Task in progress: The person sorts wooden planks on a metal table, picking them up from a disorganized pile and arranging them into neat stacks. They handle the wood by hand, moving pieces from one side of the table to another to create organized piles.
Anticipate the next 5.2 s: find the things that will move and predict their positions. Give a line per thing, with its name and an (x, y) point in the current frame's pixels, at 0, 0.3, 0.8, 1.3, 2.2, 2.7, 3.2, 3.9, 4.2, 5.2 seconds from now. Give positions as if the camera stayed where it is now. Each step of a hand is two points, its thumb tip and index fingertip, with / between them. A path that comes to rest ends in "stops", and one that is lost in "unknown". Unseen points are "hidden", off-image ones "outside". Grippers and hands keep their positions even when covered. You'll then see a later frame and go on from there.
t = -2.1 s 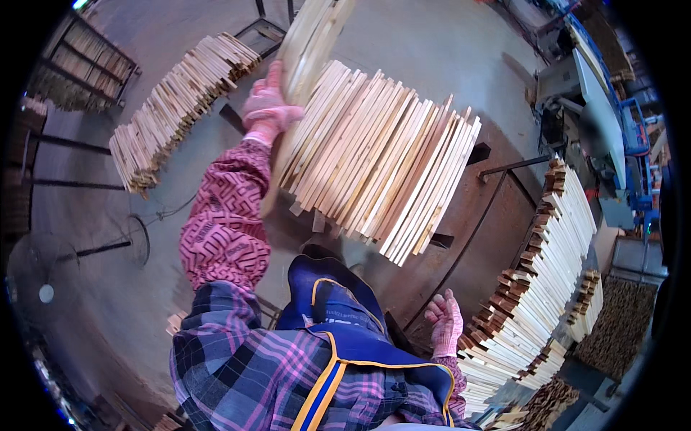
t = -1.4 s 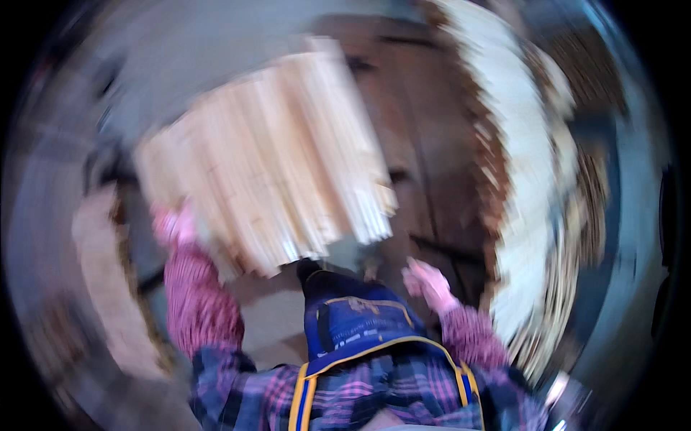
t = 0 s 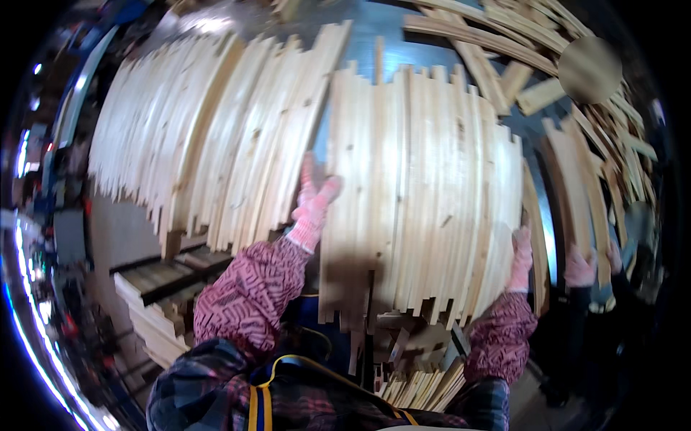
wide bundle of pale planks: (421, 194) (403, 231) (324, 171) (143, 121) (182, 136) stops
medium bundle of pale planks: (275, 140) (275, 140) (275, 140) (275, 140) (290, 148) (317, 148) (326, 150) (191, 139) (203, 142) (185, 114)
left hand: (332, 178)/(308, 155) (331, 204)/(329, 187) (213, 152)/(230, 117) (78, 131)/(94, 123) (194, 256)/(212, 256) (250, 235)/(258, 243) (281, 164)/(260, 149) (147, 138)/(141, 121) (156, 137)/(146, 117) (130, 120)/(119, 104)
right hand: (525, 228)/(514, 214) (497, 284)/(479, 270) (464, 276)/(446, 243) (149, 121)/(158, 123) (298, 197)/(326, 191) (339, 184)/(380, 181) (349, 162)/(367, 155) (165, 149)/(201, 133) (176, 150)/(223, 137) (276, 154)/(290, 160)

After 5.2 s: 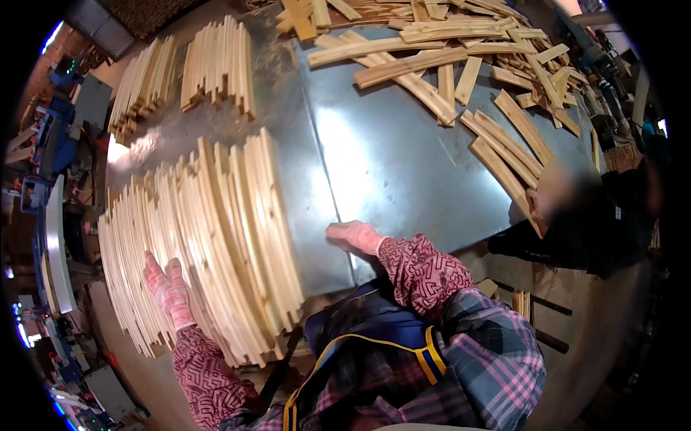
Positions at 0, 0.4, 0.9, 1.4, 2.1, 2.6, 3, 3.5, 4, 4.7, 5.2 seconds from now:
brownish wooden plank: (421, 62) (431, 43) (453, 86) (418, 100) (254, 64) (252, 72) stops
long pale wooden plank: (378, 47) (378, 47) (387, 50) (371, 137) (370, 157) (370, 157) (362, 156) (362, 155) (375, 112) stops
long pale wooden plank: (408, 78) (408, 78) (408, 78) (408, 78) (383, 66) (354, 87) (363, 138) (372, 152) (380, 115) stops
long pale wooden plank: hidden (367, 77) (367, 77) (367, 77) (367, 77) (377, 80) (399, 122) (372, 158) (383, 120) stops
plank with a dark knot: hidden hidden hidden (455, 158) (455, 158) (455, 158) (455, 158) (465, 204) (321, 112) (307, 112) (307, 112)
pale wooden plank: hidden hidden (427, 58) (427, 58) (427, 58) (427, 58) (427, 58) (427, 58) (428, 61) (444, 134) (427, 141)
tan wooden plank: hidden hidden hidden hidden hidden hidden hidden hidden hidden (464, 104) (478, 115)
left hand: (174, 263)/(149, 252) (315, 114)/(305, 90) (335, 81)/(335, 55) (379, 204)/(367, 190) (249, 84)/(237, 65) (378, 134)/(367, 137) (382, 191)/(353, 170) (384, 200)/(353, 178) (337, 145)/(328, 143) (441, 150)/(436, 155) (417, 198)/(417, 175)
right hand: (329, 229)/(333, 229) (367, 91)/(367, 101) (437, 140)/(435, 141) (427, 160)/(414, 179) (421, 110)/(429, 90) (422, 108)/(427, 83) (419, 166)/(410, 170) (470, 231)/(485, 208) (408, 75)/(431, 73) (456, 164)/(458, 153) (493, 101)/(483, 99)

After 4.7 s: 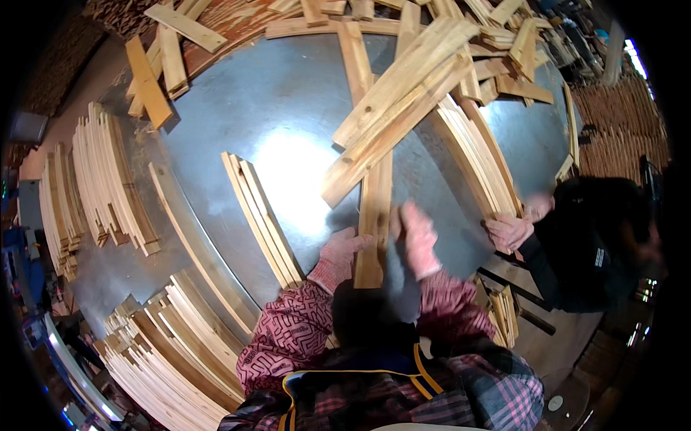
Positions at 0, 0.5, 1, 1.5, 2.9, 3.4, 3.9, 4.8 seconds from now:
pale wooden plank: (375, 194) (348, 220) (289, 224) (290, 236) stops
tan wooden plank: (397, 129) (419, 154) (347, 197) (200, 226) (202, 234) stops
pale wooden plank: (397, 78) (397, 78) (397, 78) (369, 67) (206, 221) (211, 231) stops
pale knotty plank: (419, 78) (419, 78) (419, 78) (409, 67) (298, 234) (298, 234) (298, 234) hidden
tan wooden plank: (356, 70) (356, 70) (356, 70) (356, 70) (348, 101) (301, 232) stops
pale flat plank: (408, 30) (408, 30) (408, 30) (408, 30) (408, 30) (408, 30) (346, 147) (283, 173)
left hand: (371, 239)/(368, 228) (351, 314)/(344, 292) (328, 286)/(280, 259) (238, 283)/(201, 261) (235, 267)/(201, 252) (322, 257)/(277, 230) (322, 249)/(274, 226) (324, 251)/(288, 230)
right hand: (397, 224)/(398, 207) (441, 127)/(425, 120) (353, 171)/(336, 178) (323, 98)/(348, 112) (336, 142)/(352, 126) (344, 211)/(345, 191) (346, 266)/(353, 225) (375, 31)/(374, 5)

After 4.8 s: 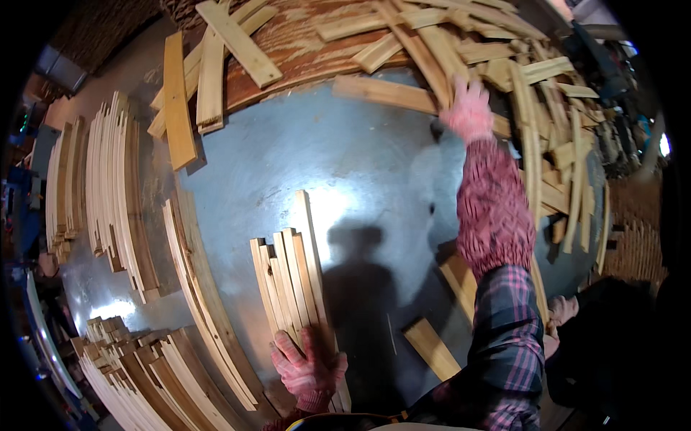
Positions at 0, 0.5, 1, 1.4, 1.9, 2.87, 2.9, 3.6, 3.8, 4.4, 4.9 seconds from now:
pale flat plank: (314, 275) (321, 306) (321, 306) hidden hidden hidden hidden hidden hidden hidden hidden
wide pale plank: (445, 54) (420, 165) (414, 165) (340, 275) (280, 342) hidden hidden hidden hidden hidden hidden
pair of tan planks: (419, 54) (431, 208) (434, 195) (428, 201) (402, 271) (349, 380) (359, 380) (368, 400) (367, 401) (363, 400) hidden
bundle of edge-stacked planks: hidden hidden hidden hidden (308, 337) (316, 362) (327, 360) (348, 383) stops
tan wooden plank: hidden hidden hidden hidden hidden hidden hidden hidden (306, 413) (267, 374) (235, 360)
left hand: (339, 356)/(306, 332) (358, 346)/(330, 315) (350, 283)/(342, 261) (348, 351)/(341, 312) (298, 386)/(272, 365) (336, 372)/(277, 353) (339, 368)/(281, 352) (318, 404)/(308, 392) (301, 413)/(291, 392) (274, 377)/(247, 362) (304, 401)/(274, 390)
right hand: (450, 111)/(457, 79) (426, 266)/(423, 253) (384, 230)/(404, 206) (415, 209)/(441, 187) (391, 268)/(399, 246) (328, 361)/(374, 307) (333, 361)/(381, 307) (375, 379)/(379, 361) (385, 385)/(384, 369) (356, 404)/(387, 371) (313, 319)/(303, 293)

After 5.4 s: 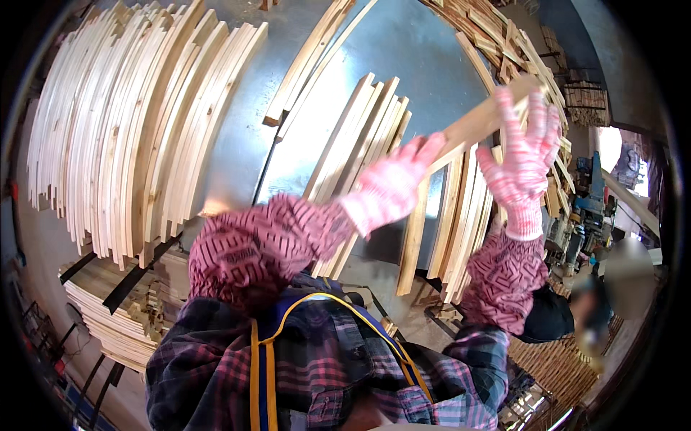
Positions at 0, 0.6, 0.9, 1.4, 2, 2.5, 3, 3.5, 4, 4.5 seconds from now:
plank with a dark knot: (300, 59) (284, 80) (272, 107) (289, 124) (80, 247) (105, 330) hidden hidden hidden hidden
tan wooden plank: (313, 56) (295, 83) (282, 110) (299, 123) (82, 239) (104, 325) hidden hidden hidden hidden
bundle of edge-stacked planks: (356, 162) (356, 162) (356, 162) (340, 176) (234, 165) (255, 135) (232, 136) stops
tan wooden plank: (324, 67) (295, 99) (289, 113) (307, 125) (87, 228) (104, 319) hidden hidden hidden hidden
wide tan plank: (459, 135) (414, 163) (306, 122) (315, 117) (86, 230) (105, 318) hidden hidden hidden hidden
golden brown plank: (413, 232) (413, 232) (413, 232) (413, 232) (413, 232) (413, 232) (413, 232) (419, 207) (436, 185) (72, 341)
left hand: (414, 177)/(433, 147) (296, 119)/(271, 78) (254, 182)/(224, 138) (289, 195)/(253, 151) (136, 287)/(92, 290) (118, 325)/(114, 344) (103, 297)/(96, 307) (196, 185)/(177, 139) (325, 225)/(314, 183) (120, 289)/(93, 277)
right hand: (490, 146)/(504, 88) (411, 153)/(408, 154) (291, 127)/(306, 127) (349, 173)/(371, 181) (260, 153)/(261, 154) (264, 150)/(277, 147) (223, 177)/(238, 172) (391, 247)/(409, 246) (364, 187)/(377, 173) (166, 335)/(141, 313)

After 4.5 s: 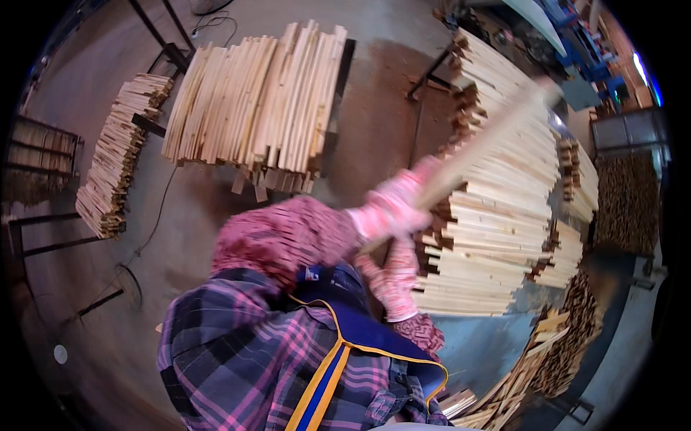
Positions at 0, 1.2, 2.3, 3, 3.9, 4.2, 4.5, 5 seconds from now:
bundle of pale planks: hidden (431, 417) (490, 358) (489, 305) hidden hidden hidden hidden
loose bunch of planks: hidden hidden hidden hidden (508, 399) (506, 395) (504, 389) (509, 372)
loose bunch of tan planks: hidden hidden hidden hidden (480, 423) (476, 419) (491, 404) (491, 385)
left hand: (426, 215)/(435, 173) (443, 322)/(467, 316) (470, 346)/(483, 315) (482, 264)/(500, 244) (497, 374)/(509, 372) (507, 375)/(515, 379) (492, 383)/(500, 382) (467, 357)/(484, 345)
right hand: (363, 255)/(389, 226) (408, 402)/(408, 411) (462, 364)/(457, 354) (457, 295)/(454, 296) (477, 416)/(471, 426) (467, 424)/(479, 425) (491, 409)/(488, 409) (474, 384)/(474, 385)

